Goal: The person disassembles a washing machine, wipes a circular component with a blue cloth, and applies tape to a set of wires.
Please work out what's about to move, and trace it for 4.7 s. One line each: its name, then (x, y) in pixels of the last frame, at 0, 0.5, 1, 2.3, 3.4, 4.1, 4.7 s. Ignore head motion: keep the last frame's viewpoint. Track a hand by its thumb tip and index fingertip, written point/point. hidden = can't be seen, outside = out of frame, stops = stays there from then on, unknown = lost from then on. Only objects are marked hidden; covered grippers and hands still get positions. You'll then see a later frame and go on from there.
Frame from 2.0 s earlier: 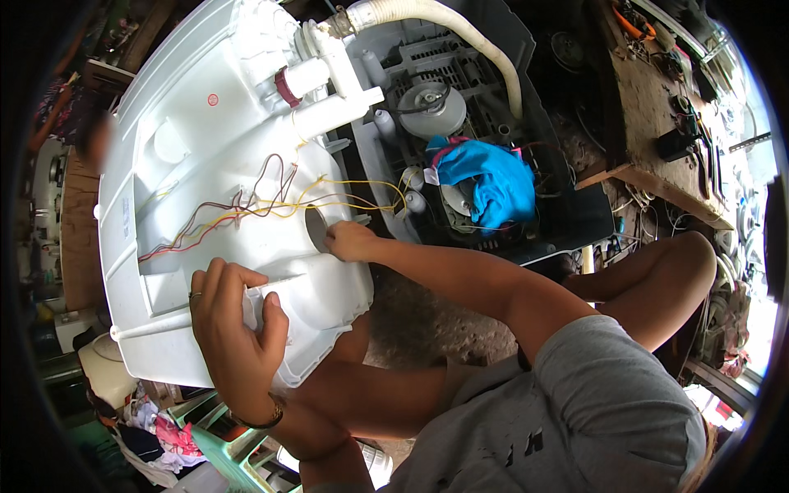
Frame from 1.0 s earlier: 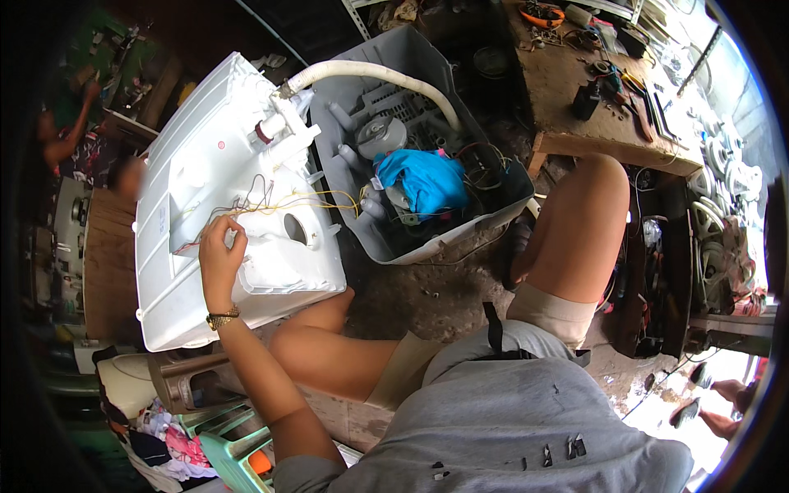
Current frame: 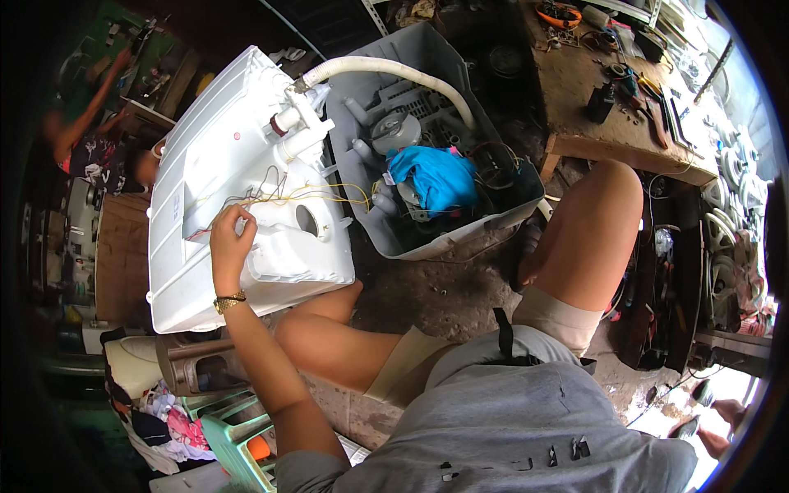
right hand: (583, 352)/(582, 356) (591, 351)/(590, 354) (499, 173)/(486, 130) (315, 242)/(308, 211) (298, 219)/(301, 222) (330, 244)/(323, 243) (319, 236)/(316, 235)

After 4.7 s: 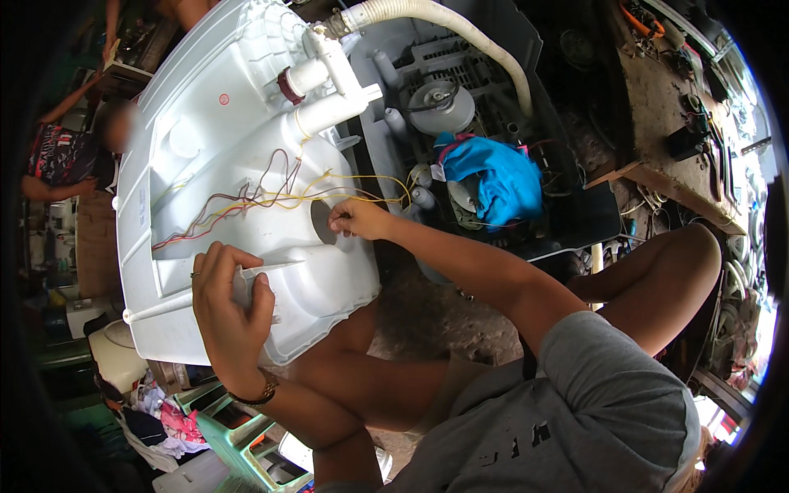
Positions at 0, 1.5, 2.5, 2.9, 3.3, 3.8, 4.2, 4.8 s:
white plastic washing machine tub: (240, 191) (214, 201) (217, 188) (215, 189) (215, 184) (243, 189) (258, 176) (253, 153)
blue cloth with pink trim: (497, 177) (507, 156) (511, 86) (505, 176) (482, 66) (759, 223) (677, 350) (694, 324)
left hand: (259, 280)/(248, 272) (261, 261)/(251, 260) (260, 257)/(251, 258) (261, 267)/(252, 265) (264, 262)/(254, 261) (251, 261)/(243, 261) (249, 256)/(241, 254) (265, 257)/(254, 255)
right hand: (335, 232)/(331, 230) (505, 134)/(497, 118) (481, 72)/(462, 47) (499, 157)/(478, 158) (494, 30)/(480, 18) unknown

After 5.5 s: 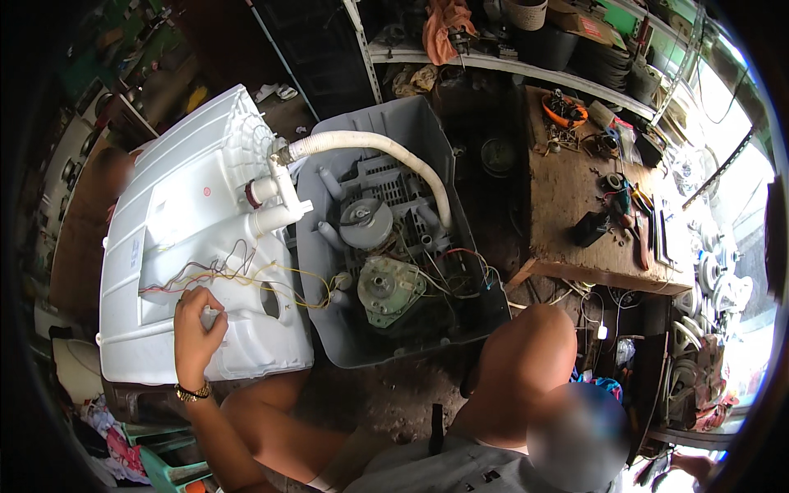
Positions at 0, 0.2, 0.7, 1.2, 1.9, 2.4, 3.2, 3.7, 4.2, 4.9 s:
white plastic washing machine tub: (201, 244) (201, 245) (188, 255) (178, 265) (199, 266) (212, 274) (198, 274) (199, 264) (180, 153) (234, 179)
left hand: (221, 316)/(212, 311) (221, 317)/(213, 312) (228, 306)/(218, 298) (217, 295)/(211, 288) (105, 262)/(93, 256) (109, 281)/(118, 290) (93, 322)/(98, 314) (39, 291)/(47, 265) (186, 38)/(178, 53) (92, 198)/(92, 195)
right hand: (515, 319)/(517, 312) (516, 317)/(519, 312) (539, 313)/(539, 310) (443, 216)/(424, 203) (197, 331)/(214, 312) (212, 339)/(220, 318) (277, 341)/(286, 332) (413, 336)/(414, 331) (159, 36)/(243, 25) (339, 24)/(377, 23)

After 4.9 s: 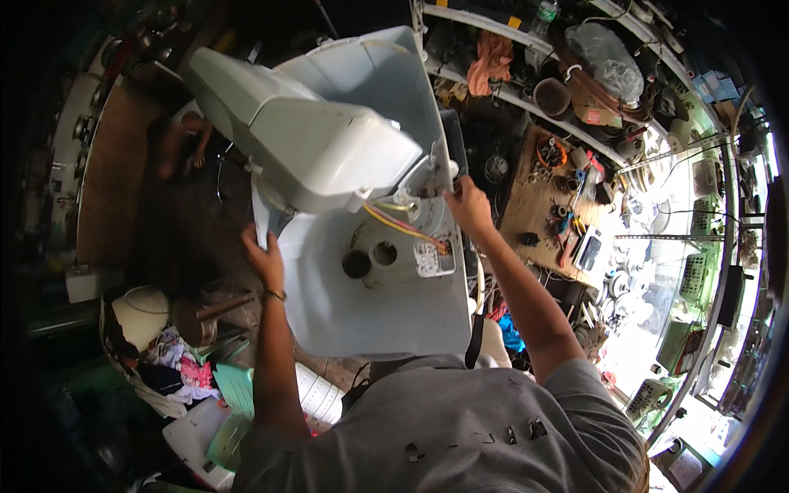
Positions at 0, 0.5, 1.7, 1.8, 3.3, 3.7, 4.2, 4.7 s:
white plastic washing machine tub: (364, 210) (366, 205) (421, 181) (418, 183) (455, 185) (464, 182) stops
round black rubber seal: (356, 264) (356, 264) (356, 264) (356, 264) (378, 257) (422, 229) (472, 264) (482, 270)
cream plastic ring: hidden hidden hidden hidden hidden (428, 213) (513, 266) (528, 276)
left hand: (276, 234)/(265, 228) (271, 230)/(269, 237) (313, 205)/(310, 207) (312, 203)/(309, 206) (383, 251)/(383, 238) (425, 231)/(428, 217) (501, 287)/(500, 251) (512, 304)/(505, 256)
right hand: (445, 193)/(458, 188) (447, 177)/(460, 184) (507, 160)/(514, 162) (504, 158)/(510, 159) (514, 153)/(518, 153) (531, 217)/(536, 200) (533, 290)/(529, 269) (550, 289)/(554, 272)

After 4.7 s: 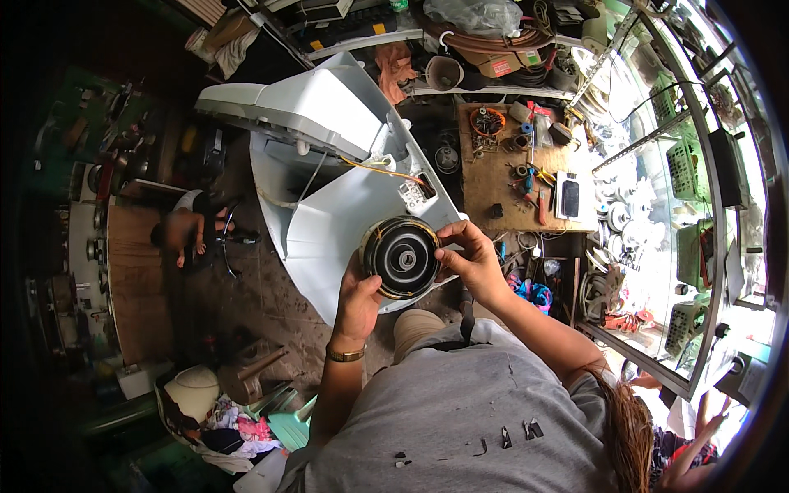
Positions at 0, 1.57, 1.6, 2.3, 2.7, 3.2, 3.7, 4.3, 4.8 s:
round black rubber seal: (404, 258) (387, 275) (387, 275) (392, 273) (412, 268) (415, 263) (422, 267) (415, 260) (406, 266)
left hand: (378, 277)/(377, 239) (354, 302)/(368, 246) (354, 303)/(368, 246) (362, 306)/(371, 247) (396, 306)/(387, 248) (398, 302)/(387, 248) (405, 304)/(396, 247) (394, 297)/(392, 245) (378, 303)/(385, 246)
right hand: (437, 253)/(440, 236) (428, 280)/(433, 266) (428, 280)/(433, 266) (431, 274)/(434, 258) (436, 244)/(438, 236) (449, 232)/(450, 229) (434, 246)/(438, 237) (467, 208)/(461, 212) (441, 247)/(443, 234)

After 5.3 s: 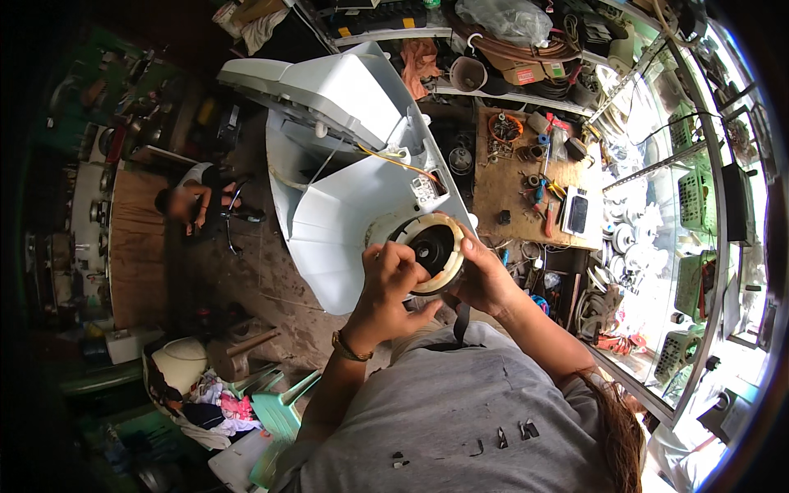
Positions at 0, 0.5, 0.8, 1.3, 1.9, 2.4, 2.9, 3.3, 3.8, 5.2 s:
round black rubber seal: (428, 251) (427, 254) (429, 256) (451, 254) (546, 369) (521, 407) (562, 334) (667, 143) (719, 76) (715, 84)
cream plastic ring: (428, 253) (335, 227) (343, 228) (362, 231) (407, 223) (429, 227) (435, 196) (496, 139) (463, 146) (457, 134)
left hand: (426, 296)/(420, 280) (310, 256)/(323, 257) (323, 258)/(331, 257) (344, 256)/(348, 254) (400, 243)/(407, 227) (413, 233)/(425, 222) (429, 208)/(433, 190) (492, 151)/(493, 140) (465, 155)/(458, 142) (465, 141)/(453, 131)
right hand: (467, 240)/(436, 218) (464, 262)/(437, 211) (471, 268)/(443, 206) (494, 264)/(468, 205) (555, 367)/(561, 356) (531, 411)/(535, 403) (551, 335)/(550, 334) (666, 145)/(668, 145) (715, 77)/(716, 75) (727, 86)/(729, 89)

